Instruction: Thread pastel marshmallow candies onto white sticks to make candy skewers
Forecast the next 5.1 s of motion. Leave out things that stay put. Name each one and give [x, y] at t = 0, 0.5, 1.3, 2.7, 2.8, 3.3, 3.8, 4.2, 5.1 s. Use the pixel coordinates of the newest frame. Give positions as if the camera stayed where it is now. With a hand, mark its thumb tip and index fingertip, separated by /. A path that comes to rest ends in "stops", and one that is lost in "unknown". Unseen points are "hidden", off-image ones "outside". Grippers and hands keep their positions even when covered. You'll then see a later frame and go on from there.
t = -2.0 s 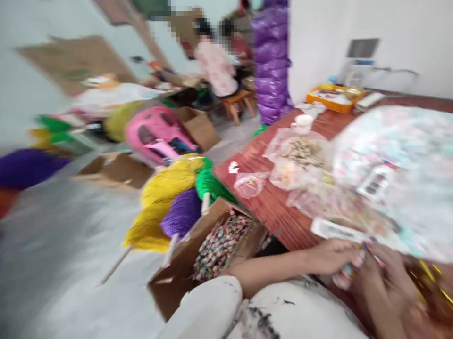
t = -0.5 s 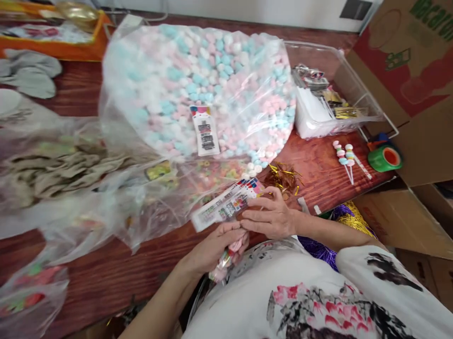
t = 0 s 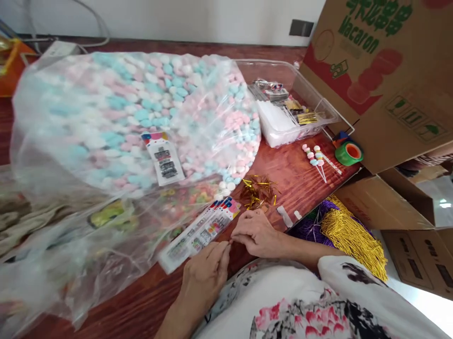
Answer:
wrapped marshmallow skewer: [205, 276] [204, 261] [200, 272] [208, 270] [211, 267] [209, 271] [207, 275] [210, 274] [203, 267]
left hand: [228, 251]/[234, 246] [208, 244]/[208, 244] [200, 255]/[205, 254] [213, 256]/[217, 250] [215, 255]/[218, 250] [211, 255]/[216, 250] [209, 259]/[214, 256] [211, 259]/[216, 255] [206, 251]/[212, 247]
right hand: [239, 233]/[238, 236] [316, 171]/[317, 167] [256, 185]/[256, 189] [283, 190]/[284, 192] [280, 191]/[281, 194] [282, 193]/[284, 195] [280, 195]/[280, 200] [276, 194]/[276, 198] [269, 178]/[268, 181]

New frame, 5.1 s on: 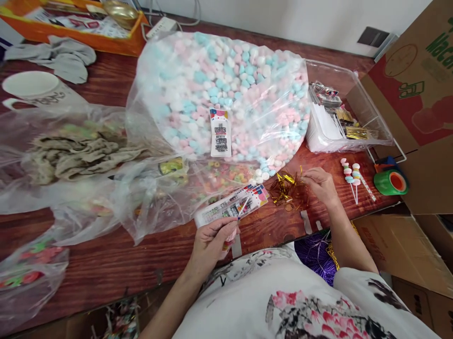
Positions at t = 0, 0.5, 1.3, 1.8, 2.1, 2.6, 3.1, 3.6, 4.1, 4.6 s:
wrapped marshmallow skewer: [230, 236] [254, 231] [231, 239] [228, 247] [228, 243] [234, 236] [227, 269] [221, 280] [220, 239] [215, 259]
gold twist tie: [301, 173] [269, 207] [246, 223] [231, 227] [236, 225] [242, 229] [242, 246] [243, 253] hidden hidden
left hand: [236, 224]/[239, 222] [261, 232]/[268, 232] [237, 233]/[241, 235] [238, 231]/[233, 246] [233, 229]/[237, 230] [238, 234]/[242, 240] [244, 263]/[237, 265] [243, 277]/[242, 276] [222, 249]/[220, 242] [209, 224]/[214, 206]
right hand: [301, 178]/[299, 181] [283, 205]/[282, 212] [255, 220]/[255, 226] [239, 224]/[231, 230] [241, 227]/[244, 228] [240, 235]/[245, 232] [253, 257]/[244, 266] [253, 271]/[245, 279] [242, 239]/[242, 243] [223, 233]/[230, 239]

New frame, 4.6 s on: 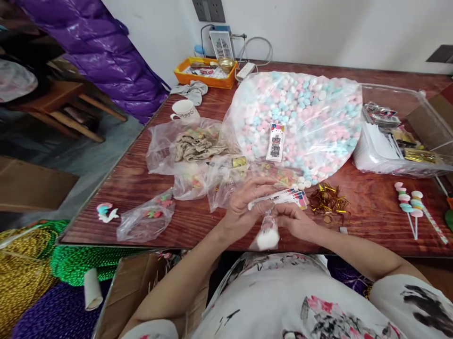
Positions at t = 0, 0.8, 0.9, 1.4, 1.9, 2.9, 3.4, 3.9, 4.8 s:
wrapped marshmallow skewer: [268, 231] [265, 223] [255, 234] hidden hidden hidden hidden hidden hidden
marshmallow skewer with yellow candy: [417, 204] [417, 204] [417, 204] [417, 204] [417, 204] [415, 200] [431, 201] [448, 203] hidden
left hand: [269, 202]/[275, 190] [263, 226]/[273, 221] [252, 240]/[261, 234] [254, 233]/[258, 223] [280, 209]/[285, 207] [278, 205]/[281, 204] [278, 207]/[281, 206] [279, 207]/[282, 208] [278, 203]/[277, 206]
right hand: [274, 215]/[278, 222] [271, 236]/[271, 232] [261, 247]/[261, 245] [296, 225]/[293, 228] [406, 214]/[409, 215] [403, 217]/[402, 219] unknown

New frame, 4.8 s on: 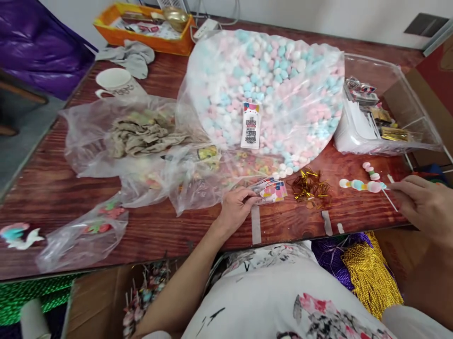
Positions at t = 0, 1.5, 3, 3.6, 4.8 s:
marshmallow skewer with yellow candy: hidden [279, 203] [271, 209] [271, 218] [262, 219]
printed clear candy wrapper: [265, 192] [260, 196] [265, 211] [270, 217] [262, 218]
left hand: [258, 197]/[257, 200] [262, 199]/[265, 193] [270, 216]/[266, 213] [278, 229]/[280, 205] [265, 222]/[261, 220]

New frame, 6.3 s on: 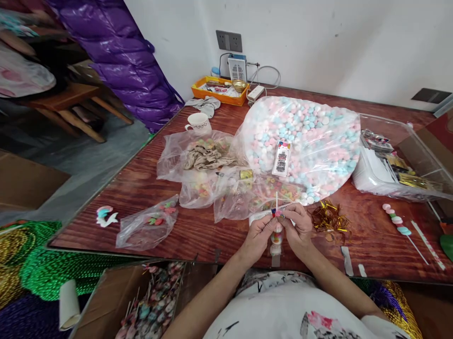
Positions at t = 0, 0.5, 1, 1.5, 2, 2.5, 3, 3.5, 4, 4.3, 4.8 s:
marshmallow skewer with yellow candy: [277, 235] [260, 255] [270, 250] [277, 246] [284, 242] [288, 247] [301, 236] [283, 241] [270, 246] stops
printed clear candy wrapper: [277, 234] [261, 254] [270, 249] [278, 245] [284, 242] [288, 247] [301, 236] [282, 243] [269, 248] stops
left hand: [279, 219]/[281, 229] [278, 232]/[273, 247] [282, 250]/[280, 256] [297, 255]/[289, 266] [290, 234]/[288, 238] [296, 238]/[294, 241] [308, 233]/[309, 237] [290, 230]/[290, 233] [277, 233]/[277, 237] [278, 233]/[278, 236] [279, 236]/[279, 240]
right hand: [282, 217]/[278, 217] [285, 229]/[272, 228] [290, 249]/[294, 257] [301, 247]/[299, 252] [359, 230]/[355, 231] [344, 235]/[339, 236] [331, 220]/[326, 223] [348, 223]/[344, 226] [320, 201]/[324, 206] [325, 206]/[326, 212] [310, 209]/[311, 213]

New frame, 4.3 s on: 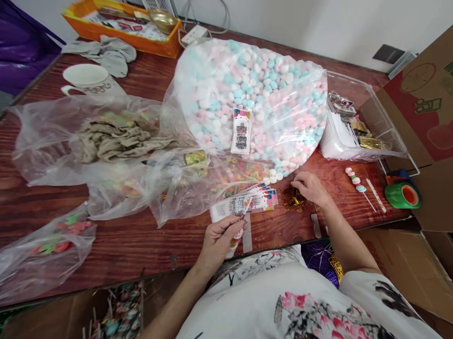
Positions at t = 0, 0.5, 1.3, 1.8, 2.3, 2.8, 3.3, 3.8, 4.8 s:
marshmallow skewer with yellow candy: [236, 238] [237, 238] [257, 241] [259, 236] [251, 227] [248, 230] [255, 225] [243, 269] [233, 192]
printed clear candy wrapper: [235, 240] [237, 240] [257, 243] [259, 236] [251, 227] [248, 230] [255, 225] [245, 269] [235, 197]
gold twist tie: hidden hidden [272, 212] [268, 221] [257, 213] [254, 216] [262, 215] [268, 256] [247, 231]
left hand: [243, 224]/[245, 225] [244, 228]/[246, 231] [271, 224]/[271, 227] [268, 233]/[268, 241] [257, 213]/[256, 224] [255, 219]/[252, 234] [263, 222]/[258, 236] [269, 270]/[265, 273] [269, 200]/[273, 194]
right hand: [294, 182]/[295, 188] [279, 188]/[280, 192] [280, 210]/[275, 212] [270, 221]/[273, 222] [269, 219]/[258, 220] [260, 222]/[254, 205] [262, 222]/[266, 223] [278, 272]/[279, 275] [250, 226]/[253, 233]

